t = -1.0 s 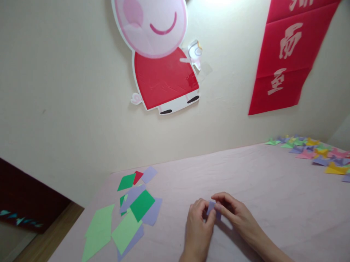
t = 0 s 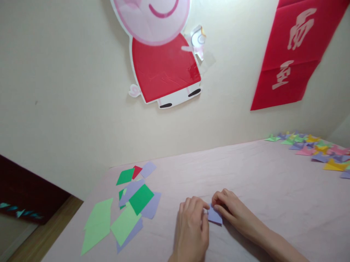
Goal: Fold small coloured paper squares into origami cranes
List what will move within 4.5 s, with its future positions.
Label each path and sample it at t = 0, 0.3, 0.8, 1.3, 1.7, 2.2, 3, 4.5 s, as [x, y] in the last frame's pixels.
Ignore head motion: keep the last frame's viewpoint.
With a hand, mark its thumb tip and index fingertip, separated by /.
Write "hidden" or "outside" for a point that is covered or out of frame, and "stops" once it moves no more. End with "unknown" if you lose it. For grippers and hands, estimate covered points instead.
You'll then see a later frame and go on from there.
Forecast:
left hand: [203, 215]/[211, 216] [206, 227]/[217, 217] [204, 231]/[213, 224] [204, 230]/[213, 224] [203, 233]/[217, 220] [205, 233]/[215, 220] [206, 233]/[215, 219] [201, 239]/[212, 227]
right hand: [214, 204]/[215, 209] [223, 208]/[218, 213] [218, 211]/[218, 216] [216, 206]/[216, 211] [216, 207]/[216, 210] [215, 206]/[216, 211] [217, 208]/[218, 211] [221, 208]/[215, 204]

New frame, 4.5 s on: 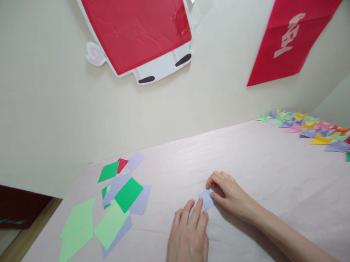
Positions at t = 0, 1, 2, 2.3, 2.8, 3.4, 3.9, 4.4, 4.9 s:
folded lavender paper square: [206, 199] [206, 211] [205, 210] [206, 212] [205, 212] [206, 211] [206, 210] [206, 208] [205, 207]
left hand: [196, 228]/[207, 214] [203, 220]/[208, 205] [204, 220]/[206, 222] [205, 225]/[206, 220] [202, 222]/[207, 219] [203, 222]/[207, 219] [203, 220]/[207, 220] [201, 216]/[206, 221] [198, 214]/[203, 215]
right hand: [216, 194]/[209, 191] [216, 214]/[206, 212] [211, 207]/[212, 215] [213, 210]/[211, 216] [214, 212]/[210, 214] [215, 213]/[209, 213] [212, 213]/[210, 214] [213, 210]/[212, 217] [211, 206]/[212, 212]

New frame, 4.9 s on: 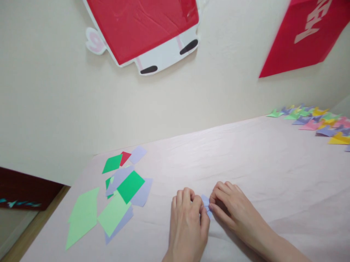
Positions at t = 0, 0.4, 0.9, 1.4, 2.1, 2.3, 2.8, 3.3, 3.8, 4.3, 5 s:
folded lavender paper square: [205, 203] [206, 203] [206, 202] [206, 204] [204, 204] [205, 205] [205, 210] [204, 207] [206, 208] [209, 205] [212, 208]
left hand: [198, 209]/[203, 210] [198, 206]/[203, 209] [197, 205]/[203, 206] [198, 208]/[206, 207] [199, 211]/[205, 208] [199, 212]/[204, 207] [193, 218]/[203, 206] [196, 216]/[199, 204] [200, 208]/[205, 210] [203, 230]/[214, 213] [205, 219]/[208, 212]
right hand: [211, 202]/[212, 208] [212, 202]/[213, 206] [212, 202]/[213, 207] [215, 203]/[210, 207] [211, 204]/[209, 207] [212, 205]/[209, 205] [219, 204]/[209, 206] [215, 203]/[209, 201] [214, 210]/[213, 214] [216, 210]/[212, 216] [221, 206]/[213, 207]

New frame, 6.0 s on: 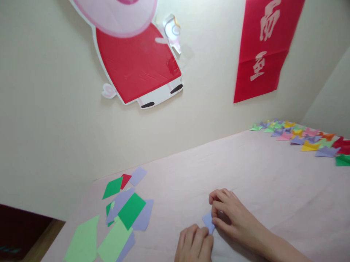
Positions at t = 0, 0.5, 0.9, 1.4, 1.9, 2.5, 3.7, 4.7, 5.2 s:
folded lavender paper square: [209, 222] [208, 221] [208, 221] [208, 221] [209, 220] [209, 222] [208, 219] [212, 230] [212, 230]
left hand: [207, 239]/[212, 236] [210, 238]/[215, 233] [208, 238]/[214, 232] [210, 235]/[214, 230] [210, 237]/[213, 230] [210, 238]/[212, 233] [200, 243]/[209, 221] [206, 241]/[212, 234] [210, 235]/[212, 236]
right hand: [217, 218]/[217, 222] [216, 216]/[216, 221] [217, 217]/[216, 221] [217, 217]/[216, 221] [219, 214]/[213, 215] [219, 220]/[211, 215] [216, 213]/[214, 217] [220, 230]/[214, 231] [220, 230]/[212, 231]

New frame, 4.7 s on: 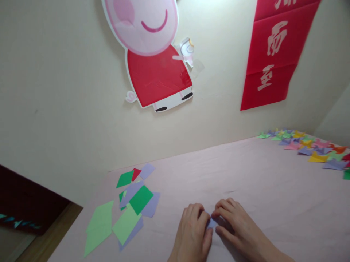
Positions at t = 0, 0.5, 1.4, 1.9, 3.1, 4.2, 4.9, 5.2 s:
left hand: [206, 231]/[211, 226] [209, 227]/[211, 227] [204, 222]/[208, 226] [203, 221]/[207, 223] [202, 222]/[208, 222] [201, 223]/[207, 220] [201, 224]/[207, 221] [204, 223]/[207, 220]
right hand: [219, 224]/[213, 223] [219, 223]/[211, 224] [214, 215]/[215, 222] [214, 216]/[216, 220] [215, 216]/[213, 221] [220, 216]/[212, 219] [220, 217]/[212, 218] [218, 219]/[212, 219]

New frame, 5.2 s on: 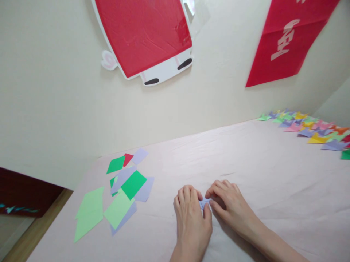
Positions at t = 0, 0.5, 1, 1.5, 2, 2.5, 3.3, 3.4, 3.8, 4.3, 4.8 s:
folded lavender paper square: [204, 203] [204, 204] [205, 205] [195, 192] [191, 184] [193, 187] [198, 189] [199, 190] [194, 187] [195, 195] [195, 194]
left hand: [200, 205]/[203, 203] [194, 214]/[202, 202] [201, 209]/[208, 202] [197, 192]/[198, 196] [186, 181]/[187, 188] [193, 187]/[193, 187] [194, 189]/[195, 192] [194, 189]/[195, 193] [188, 186]/[188, 186] [185, 198]/[198, 193] [191, 198]/[198, 193]
right hand: [214, 200]/[208, 201] [217, 200]/[208, 201] [214, 205]/[208, 204] [201, 189]/[204, 197] [196, 186]/[201, 196] [195, 188]/[197, 191] [197, 187]/[199, 189] [198, 187]/[199, 190] [200, 184]/[203, 191] [206, 194]/[198, 198] [203, 188]/[201, 194]

